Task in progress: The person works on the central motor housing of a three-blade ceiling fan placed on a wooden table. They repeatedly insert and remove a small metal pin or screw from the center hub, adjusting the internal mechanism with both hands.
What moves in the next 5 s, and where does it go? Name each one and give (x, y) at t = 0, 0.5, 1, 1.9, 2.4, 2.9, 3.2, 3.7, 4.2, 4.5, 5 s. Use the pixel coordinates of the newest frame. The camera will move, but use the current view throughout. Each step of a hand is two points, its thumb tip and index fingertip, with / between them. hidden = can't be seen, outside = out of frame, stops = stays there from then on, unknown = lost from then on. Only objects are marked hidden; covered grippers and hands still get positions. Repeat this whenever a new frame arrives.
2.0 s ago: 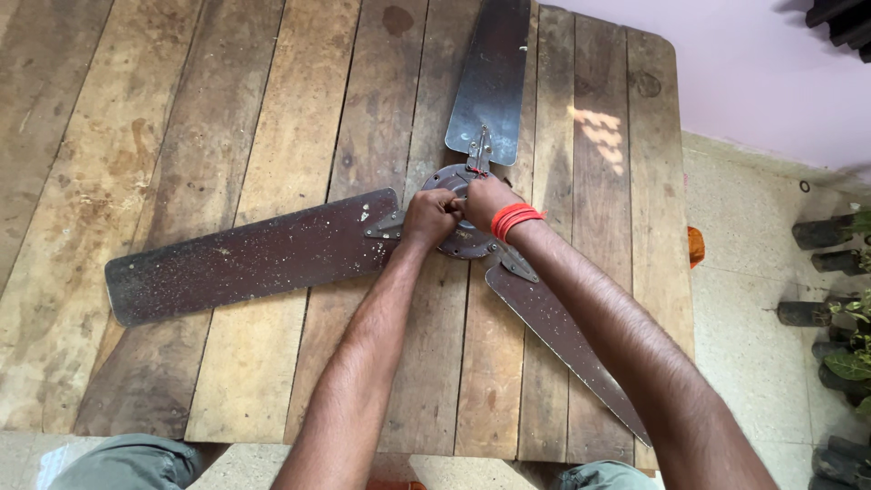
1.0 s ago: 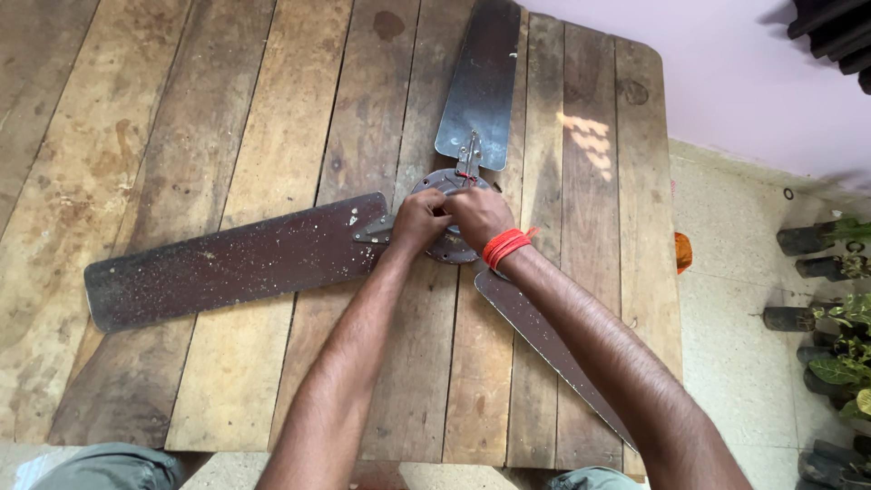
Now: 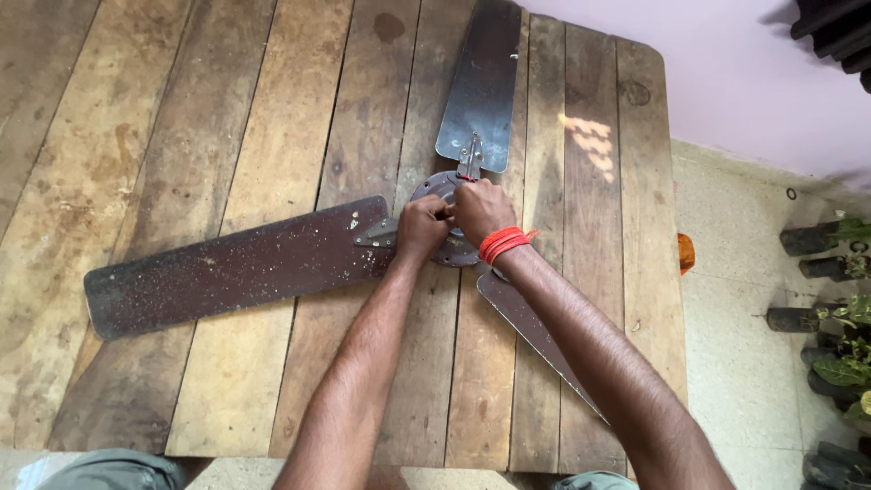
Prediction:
left hand: (457, 212)/(448, 213) (442, 215)/(447, 209) (456, 213)/(449, 211) (453, 212)/(452, 209) (454, 212)/(457, 207) (458, 213)/(458, 207) (457, 214)/(455, 210) (455, 219)/(455, 208) (450, 300)/(439, 252) stops
right hand: (455, 206)/(465, 205) (449, 212)/(447, 212) (459, 207)/(455, 201) (455, 209)/(457, 199) (460, 210)/(460, 213) (461, 212)/(462, 210) (458, 211)/(467, 209) (455, 218)/(461, 206) (465, 217)/(476, 213) (467, 219)/(472, 211) (467, 218)/(475, 203)

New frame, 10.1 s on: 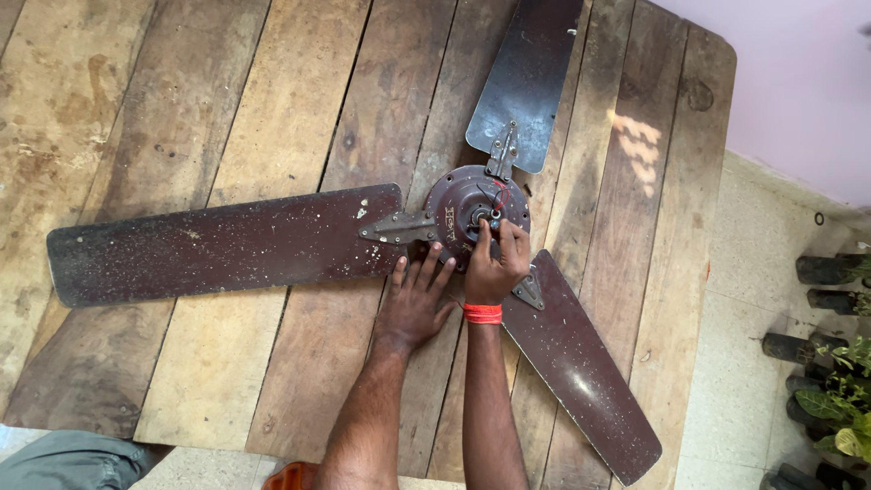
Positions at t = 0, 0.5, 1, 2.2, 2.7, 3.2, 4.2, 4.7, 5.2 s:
small metal pin: (493, 223) (484, 224) (481, 221) (487, 228) (485, 219) (507, 245) (492, 221) (490, 225) (481, 223)
right hand: (485, 223)/(502, 216) (482, 228)/(488, 216) (480, 223)/(489, 215) (484, 234)/(493, 227) (480, 227)/(488, 224) (505, 241)/(511, 235) (488, 225)/(500, 216) (486, 230)/(496, 224) (481, 229)/(488, 221)

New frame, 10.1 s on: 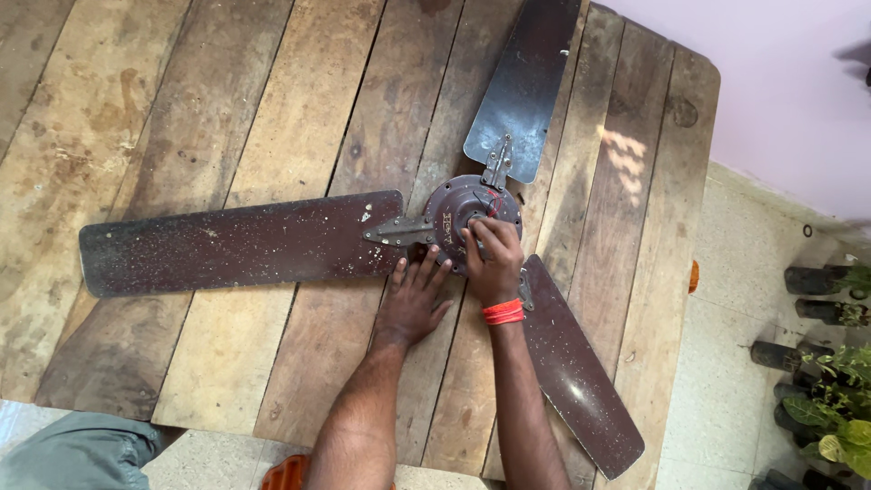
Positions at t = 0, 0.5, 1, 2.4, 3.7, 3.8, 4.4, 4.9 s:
small metal pin: (470, 226) (480, 226) (471, 226) (480, 224) (469, 260) (460, 260) (451, 266) (451, 218)
left hand: (451, 304)/(445, 259) (452, 304)/(446, 259) (452, 305)/(446, 259) (453, 304)/(447, 258) (451, 287)/(447, 249) (449, 283)/(455, 254) (455, 269)/(457, 257) (453, 224)/(452, 208)
right hand: (467, 231)/(473, 221) (481, 231)/(485, 220) (473, 229)/(477, 222) (495, 229)/(494, 228) (458, 268)/(464, 269) (454, 269)/(457, 268) (456, 265)/(451, 266) (446, 227)/(506, 189)

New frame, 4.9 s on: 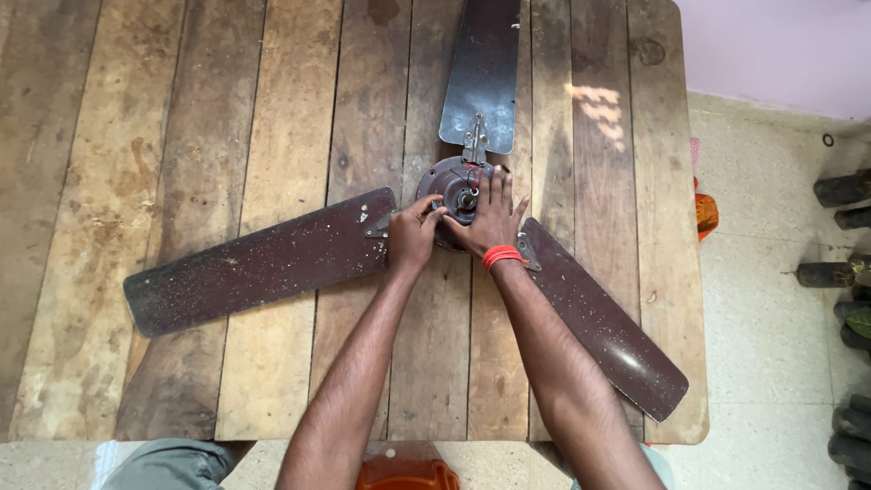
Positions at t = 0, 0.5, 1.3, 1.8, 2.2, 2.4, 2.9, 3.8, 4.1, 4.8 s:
small metal pin: (440, 204) (456, 188) (457, 187) (465, 191) (463, 190) (462, 189) (456, 187) (465, 189) hidden hidden
left hand: (442, 209)/(438, 196) (457, 191)/(453, 180) (459, 190)/(455, 178) (455, 198)/(463, 183) (456, 198)/(460, 186) (461, 194)/(458, 186) (459, 189)/(449, 183) (464, 195)/(464, 184) (449, 189)/(453, 183) (460, 198)/(455, 193)
right hand: (440, 216)/(487, 168) (448, 205)/(484, 170) (448, 205)/(482, 170) (451, 207)/(480, 170) (449, 206)/(480, 170) (450, 206)/(478, 172) (459, 200)/(478, 169) (443, 205)/(475, 176) (463, 208)/(471, 185) (469, 196)/(463, 181)

